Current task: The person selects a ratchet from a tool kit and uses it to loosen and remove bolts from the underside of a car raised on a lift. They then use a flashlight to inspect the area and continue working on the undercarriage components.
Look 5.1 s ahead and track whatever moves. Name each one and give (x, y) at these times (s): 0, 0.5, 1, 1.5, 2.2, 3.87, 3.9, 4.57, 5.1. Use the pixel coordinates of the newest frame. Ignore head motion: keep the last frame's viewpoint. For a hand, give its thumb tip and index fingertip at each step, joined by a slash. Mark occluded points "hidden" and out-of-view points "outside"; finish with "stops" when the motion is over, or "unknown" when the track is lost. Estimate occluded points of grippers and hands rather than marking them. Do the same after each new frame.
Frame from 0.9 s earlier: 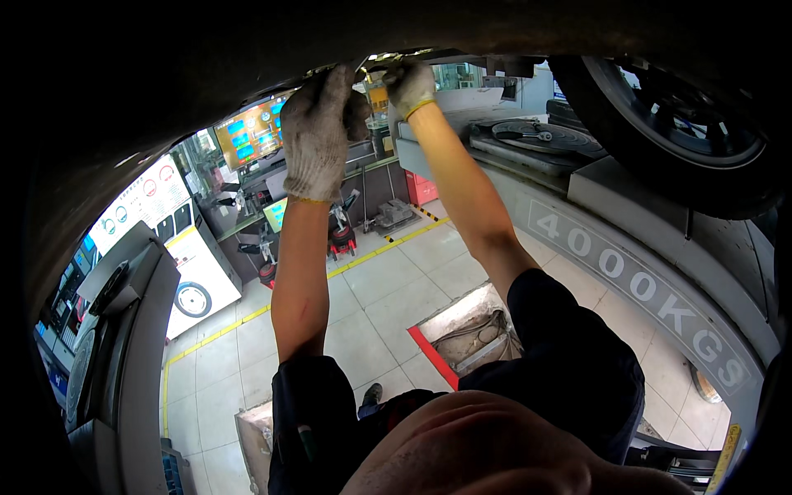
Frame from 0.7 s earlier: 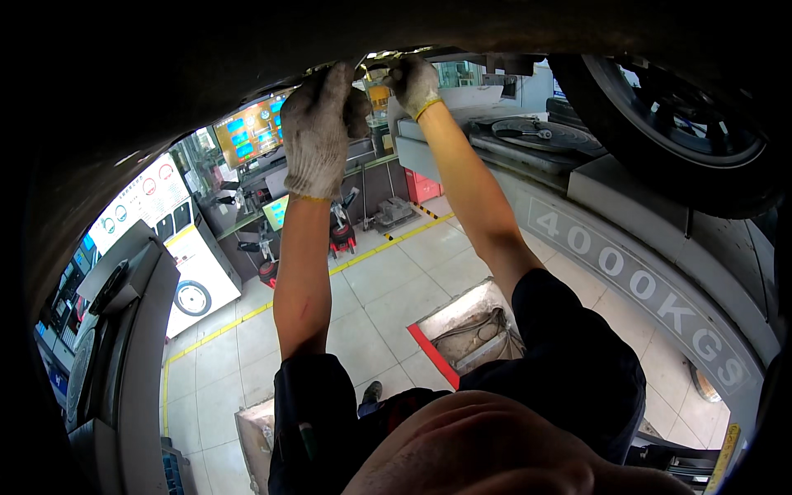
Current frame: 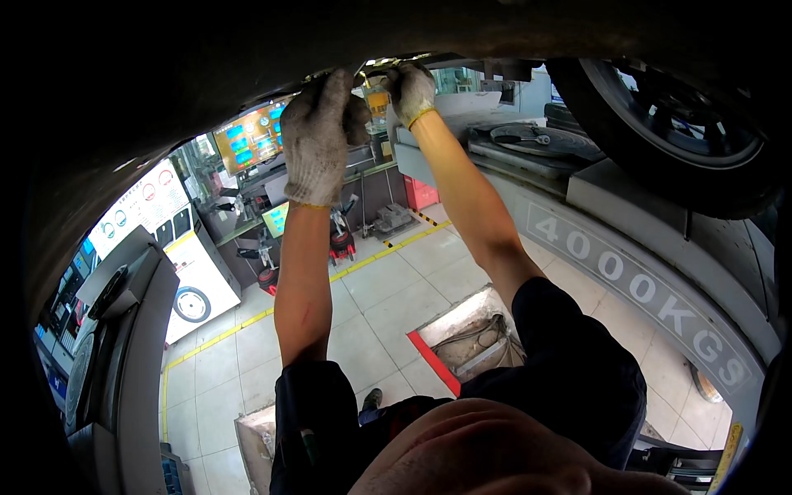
ratchet wrench with black handle and socket extension: (526, 139) (526, 139) (526, 139) (526, 139) (526, 139) (503, 125) (499, 125) (440, 115) (448, 118)
slim green flashlight: (355, 73) (361, 70) (365, 68) (359, 70) (365, 69) (344, 72) (349, 71) (355, 76) (367, 103)
left hand: (341, 68)/(356, 97) (347, 66)/(361, 86) (351, 64)/(365, 86) (347, 64)/(361, 84) (348, 59)/(368, 101) (357, 75)/(345, 67) (360, 75)/(351, 70) (359, 87)/(346, 81) (377, 112)/(373, 115)
right hand: (404, 61)/(399, 61) (412, 58)/(405, 56) (410, 61)/(407, 56) (408, 60)/(404, 55) (414, 53)/(405, 51) (491, 136)/(493, 126) (482, 135)/(485, 125) (413, 119)/(427, 107) (413, 111)/(411, 109)

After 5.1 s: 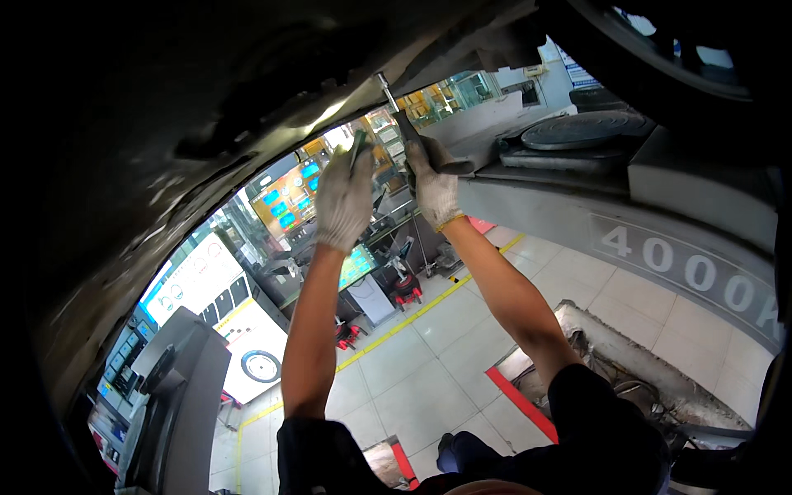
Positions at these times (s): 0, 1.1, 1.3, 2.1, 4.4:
ratchet wrench with black handle and socket extension: (415, 140) (424, 132) (429, 138) (444, 127) (440, 147)
slim green flashlight: (356, 150) (377, 104) (380, 104) (382, 108) (373, 109)
left hand: (369, 158)/(369, 161) (397, 106)/(403, 110) (405, 103)/(408, 111) (412, 104)/(413, 117) (396, 98)/(397, 102)
right hand: (413, 144)/(412, 141) (415, 142)/(407, 161) (407, 149)/(409, 148) (418, 145)/(409, 149) (400, 178)/(402, 172)

